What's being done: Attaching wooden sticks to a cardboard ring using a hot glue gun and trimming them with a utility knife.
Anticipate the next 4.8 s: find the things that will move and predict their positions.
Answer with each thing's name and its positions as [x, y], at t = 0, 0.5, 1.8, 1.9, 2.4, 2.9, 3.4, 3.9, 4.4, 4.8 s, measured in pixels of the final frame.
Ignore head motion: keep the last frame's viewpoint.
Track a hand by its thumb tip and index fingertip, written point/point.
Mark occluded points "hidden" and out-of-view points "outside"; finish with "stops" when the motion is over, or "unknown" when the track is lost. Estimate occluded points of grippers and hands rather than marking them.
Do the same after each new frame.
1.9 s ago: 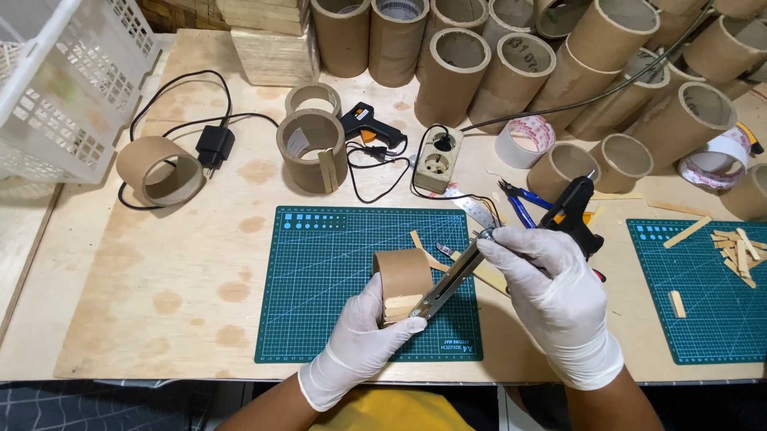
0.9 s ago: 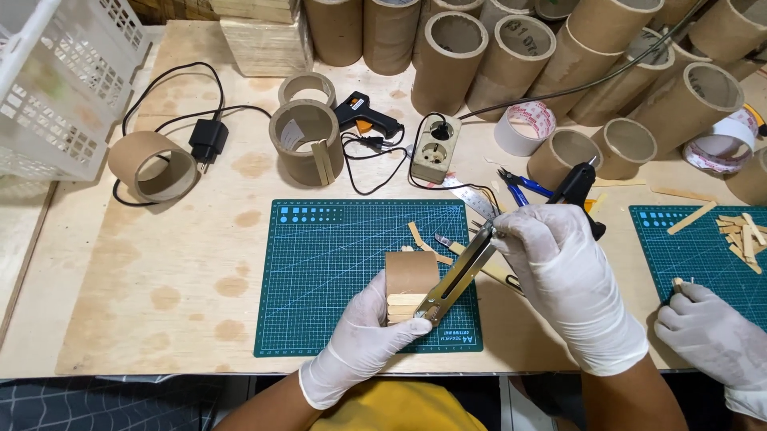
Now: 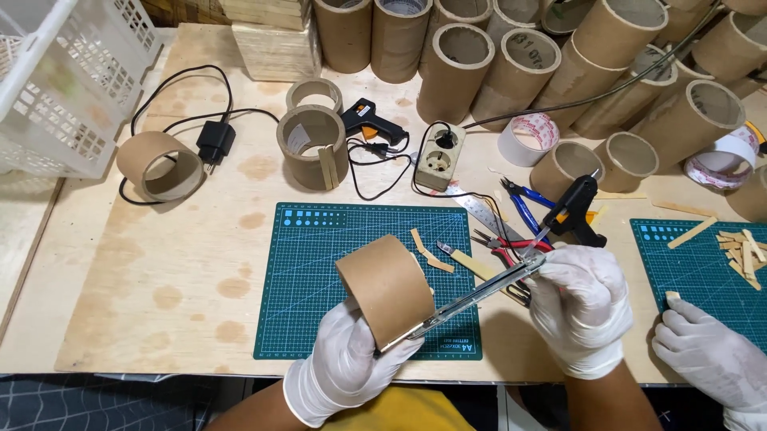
cardboard ring with wooden sticks glued on: [385, 291] [410, 285] [391, 260] [395, 257] [248, 234] [280, 229] [405, 232] [412, 232] [385, 225] [367, 224]
silver metal utility knife: [477, 295] [458, 256] [474, 284] [472, 287] [398, 254] [337, 253] [289, 252] stops
cream-handled utility knife: [481, 268] [481, 268] [481, 268] [481, 268] [481, 268] [481, 268] [476, 263] [498, 272] [449, 259] [417, 257]
left hand: [416, 334]/[376, 307] [419, 295]/[422, 258] [398, 286]/[397, 240] [406, 291]/[399, 241] [252, 276]/[223, 227] [247, 252]/[251, 209] [392, 253]/[388, 211] [422, 249]/[402, 211] [412, 254]/[373, 212] [398, 253]/[361, 209]
right hand: [536, 267]/[547, 265] [469, 250]/[450, 228] [481, 290]/[463, 269] [480, 296]/[462, 277] [393, 279]/[387, 239] [330, 241]/[315, 246] [484, 278]/[482, 252] [469, 286]/[463, 236] [434, 286]/[436, 232] [424, 288]/[420, 233]

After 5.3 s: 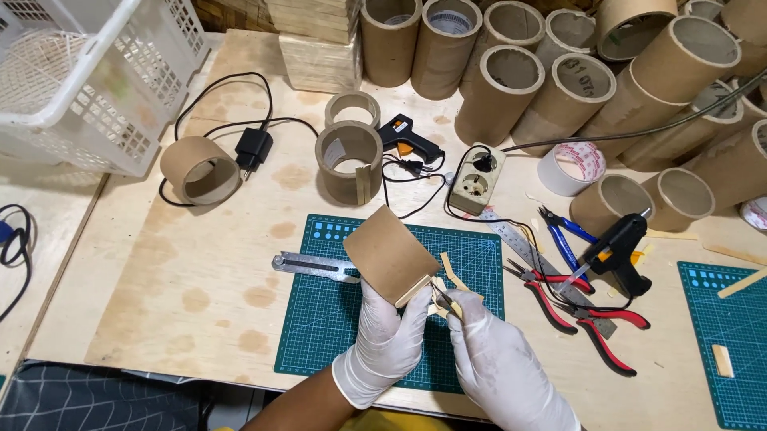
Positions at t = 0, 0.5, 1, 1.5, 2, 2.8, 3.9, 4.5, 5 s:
cardboard ring with wooden sticks glued on: [391, 255] [391, 257] [392, 258] [406, 258] [408, 256] [406, 255] [405, 251] [397, 255] [394, 261]
cream-handled utility knife: [453, 305] [460, 315] [461, 313] [454, 312] [441, 305] [427, 283] [422, 285] [427, 290] [433, 294]
left hand: [427, 290]/[389, 245] [427, 287]/[396, 249] [428, 291]/[396, 249] [424, 282]/[399, 238] [419, 279]/[401, 236] [413, 275]/[398, 233] [421, 278]/[396, 237] [429, 287]/[394, 243] [431, 293]/[394, 253]
right hand: [452, 323]/[446, 292] [450, 322]/[460, 313] [453, 325]/[459, 295] [450, 310]/[450, 286] [455, 315]/[448, 283] [452, 309]/[446, 278] [453, 315]/[442, 291] [456, 318]/[449, 289] [454, 323]/[453, 300]

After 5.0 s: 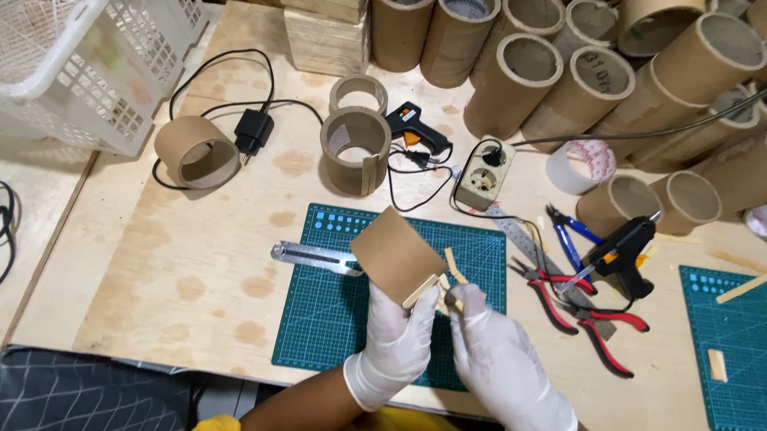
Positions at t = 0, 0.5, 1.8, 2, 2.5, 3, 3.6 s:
cardboard ring with wooden sticks glued on: [398, 257] [413, 251] [419, 252] [419, 253] [453, 276] [507, 296] [522, 270]
silver metal utility knife: [318, 259] [318, 259] [318, 259] [318, 259] [318, 259] [318, 259] [299, 226]
cream-handled utility knife: [455, 303] [459, 294] [465, 294] [518, 282] [517, 294] [584, 322] [590, 306]
left hand: [436, 292]/[399, 249] [419, 269]/[407, 227] [427, 274]/[416, 231] [403, 254]/[417, 227] [438, 278]/[454, 248] [332, 287]/[376, 270] [331, 268]/[359, 258]
right hand: [456, 321]/[455, 298] [460, 308]/[454, 287] [466, 306]/[458, 288] [500, 294]/[485, 279] [492, 292]/[483, 276] [549, 313]/[545, 301] [558, 295]/[558, 280]

